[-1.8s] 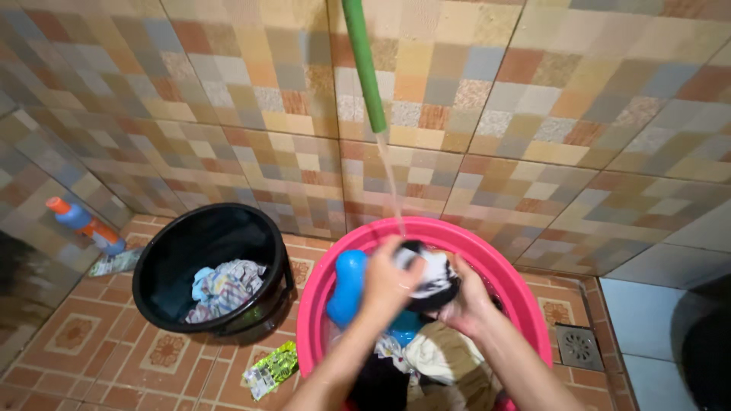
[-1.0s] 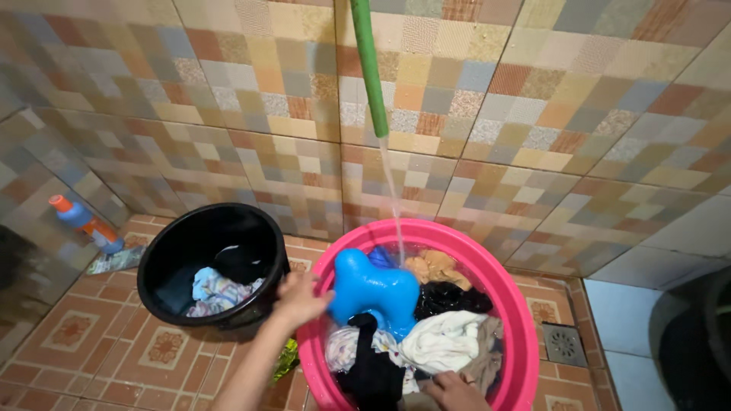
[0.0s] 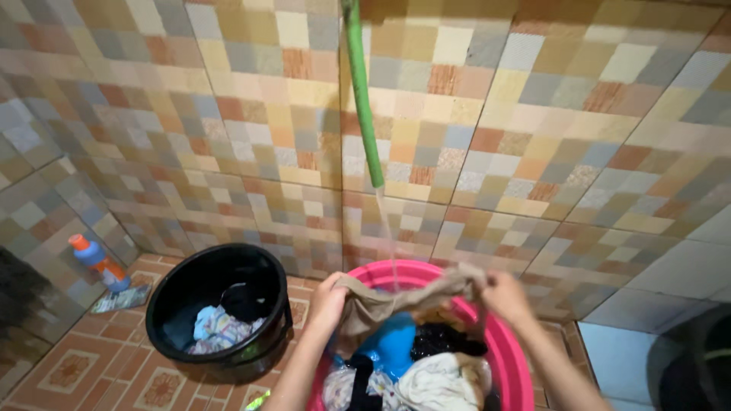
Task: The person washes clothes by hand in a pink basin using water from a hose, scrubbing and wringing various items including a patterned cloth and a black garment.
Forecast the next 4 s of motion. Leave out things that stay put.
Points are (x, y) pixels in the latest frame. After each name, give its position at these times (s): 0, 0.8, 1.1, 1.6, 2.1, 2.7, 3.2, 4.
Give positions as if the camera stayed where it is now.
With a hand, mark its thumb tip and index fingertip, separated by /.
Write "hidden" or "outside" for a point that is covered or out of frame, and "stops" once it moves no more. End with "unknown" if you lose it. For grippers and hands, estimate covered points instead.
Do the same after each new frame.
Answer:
beige garment: (400, 301) (381, 284) (398, 268) (415, 256) (414, 290) (446, 233) (416, 261) (407, 225)
left hand: (344, 289)/(353, 283) (366, 235)/(370, 235) (376, 265)/(370, 252) (349, 254)/(343, 252) (348, 296)/(343, 286) (357, 205)/(355, 181) (367, 216)/(363, 223) (405, 267)/(394, 257)
right hand: (474, 278)/(470, 279) (387, 276)/(383, 252) (413, 226)/(411, 230) (470, 194)/(470, 199) (476, 269)/(463, 253) (541, 159)/(540, 164) (448, 209)/(452, 213) (414, 174)/(406, 175)

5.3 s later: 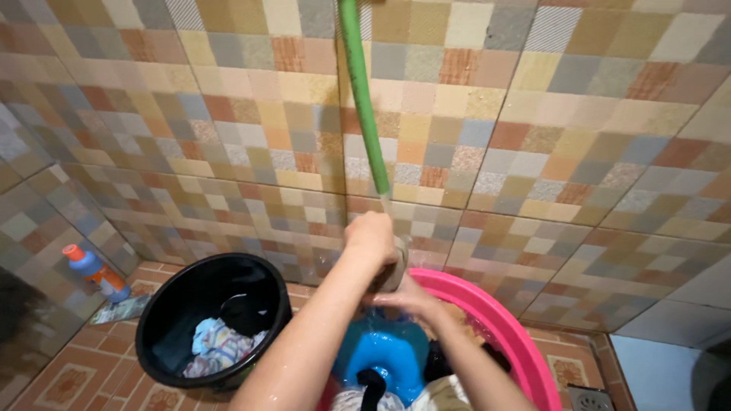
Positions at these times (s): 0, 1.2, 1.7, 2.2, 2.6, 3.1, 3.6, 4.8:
beige garment: (391, 269) (396, 306) (377, 281) (386, 263) (363, 265) (382, 259) (369, 262) (392, 267)
left hand: (392, 244)/(381, 236) (420, 294)/(411, 263) (380, 289)/(376, 265) (385, 273)/(379, 253) (366, 247)/(367, 244) (383, 248)/(403, 243) (371, 248)/(377, 243) (407, 275)/(413, 272)
right hand: (369, 301)/(370, 254) (414, 270)/(378, 247) (402, 298)/(388, 238) (403, 272)/(403, 260) (387, 315)/(403, 239) (411, 251)/(411, 239) (409, 282)/(403, 276) (395, 313)/(390, 304)

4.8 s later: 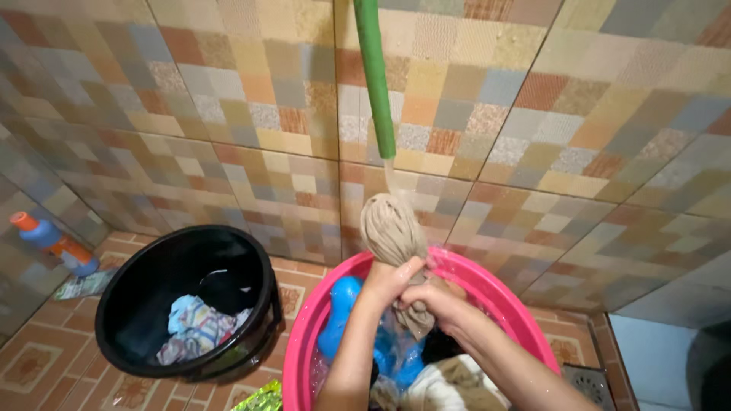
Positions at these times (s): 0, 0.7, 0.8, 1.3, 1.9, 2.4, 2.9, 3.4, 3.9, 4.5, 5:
beige garment: (397, 251) (369, 247) (368, 248) (367, 244) (416, 254) (436, 258) (403, 244) (400, 298) (374, 254) (446, 264) (174, 238)
left hand: (415, 262)/(422, 258) (388, 230)/(400, 224) (387, 229)/(401, 223) (405, 238)/(396, 233) (408, 280)/(395, 248) (445, 228)/(455, 219) (409, 259)/(406, 234) (379, 303)/(389, 284) (400, 275)/(389, 266) (448, 296)/(444, 269) (213, 242)/(134, 246)
right hand: (401, 303)/(394, 292) (419, 225)/(399, 228) (412, 220)/(399, 225) (418, 242)/(402, 244) (427, 269)/(416, 244) (431, 264)/(433, 268) (425, 264)/(445, 205) (398, 323)/(400, 306) (371, 359)/(414, 270) (401, 322)/(402, 305) outside/(385, 395)

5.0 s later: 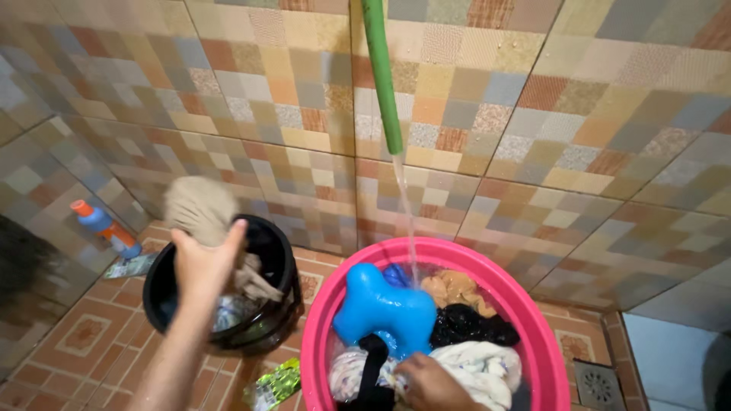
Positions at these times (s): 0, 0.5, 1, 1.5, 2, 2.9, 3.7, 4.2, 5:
beige garment: (208, 223) (222, 297) stops
black garment with straps: (371, 374) (397, 372) (474, 274) (415, 340) (420, 294) (413, 274) (426, 285) (493, 275) (417, 271)
left hand: (241, 222)/(176, 224) (373, 364)/(366, 314) (397, 316)/(394, 310) (424, 304)/(421, 297) (362, 254)/(373, 247) (383, 253)/(366, 213) (338, 214)/(327, 206) (419, 224)/(408, 234) (405, 194)/(397, 188)
right hand: (407, 393)/(393, 369) (418, 320)/(408, 304) (622, 161)/(618, 152) (416, 329)/(414, 316) (464, 223)/(466, 224) (427, 183)/(430, 172) (526, 173)/(526, 184) (546, 129)/(554, 119) (424, 210)/(413, 187)

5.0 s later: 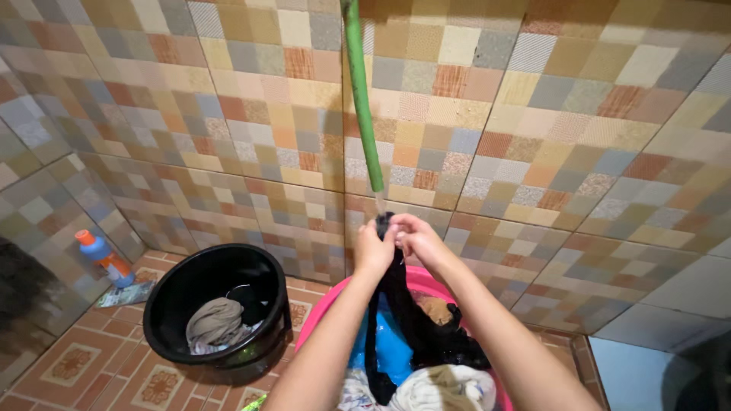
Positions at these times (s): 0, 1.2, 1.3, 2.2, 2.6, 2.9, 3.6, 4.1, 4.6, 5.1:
black garment with straps: (400, 291) (387, 247) (387, 236) (380, 232) (373, 239) (376, 251) (377, 246) (383, 258) (385, 244) (369, 243)
left hand: (390, 226)/(383, 221) (412, 279)/(359, 231) (409, 260)/(354, 217) (392, 252)/(356, 222) (390, 252)/(383, 242) (394, 260)/(390, 240) (378, 257)/(367, 235) (400, 266)/(396, 245) (394, 246)/(386, 240) (370, 229)/(371, 229)
right hand: (406, 240)/(397, 220) (392, 232)/(389, 217) (392, 224)/(390, 212) (374, 214)/(378, 210) (375, 219)/(374, 201) (390, 251)/(364, 211) (380, 266)/(378, 237) (387, 237)/(377, 225) (391, 237)/(383, 215) (407, 264)/(398, 241)

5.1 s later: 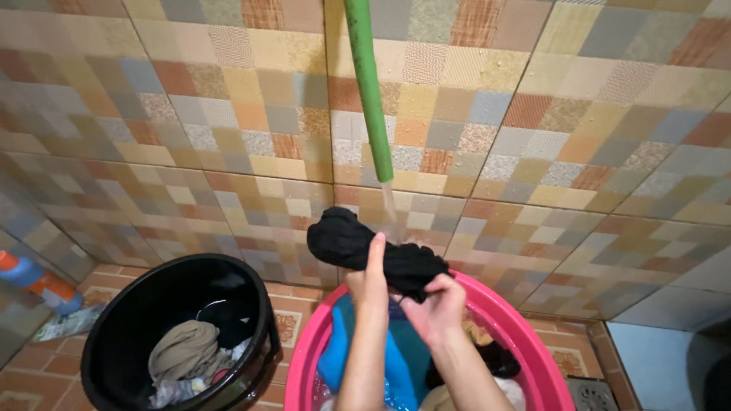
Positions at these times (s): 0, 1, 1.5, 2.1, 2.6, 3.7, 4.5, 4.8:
black garment with straps: (377, 255) (364, 260) (373, 258) (398, 256) (414, 292) (398, 259) (423, 292) (413, 275)
left hand: (378, 236)/(376, 234) (392, 265)/(384, 248) (391, 252)/(389, 250) (408, 277)/(410, 263) (439, 310)/(425, 285) (428, 275)/(416, 252) (394, 270)/(436, 270) (378, 263)/(412, 258)
right hand: (431, 280)/(415, 249) (387, 299)/(402, 234) (398, 305)/(395, 258) (401, 324)/(397, 303) (399, 245)/(395, 248) (375, 222)/(388, 223) (404, 273)/(410, 272) (402, 267)/(419, 242)

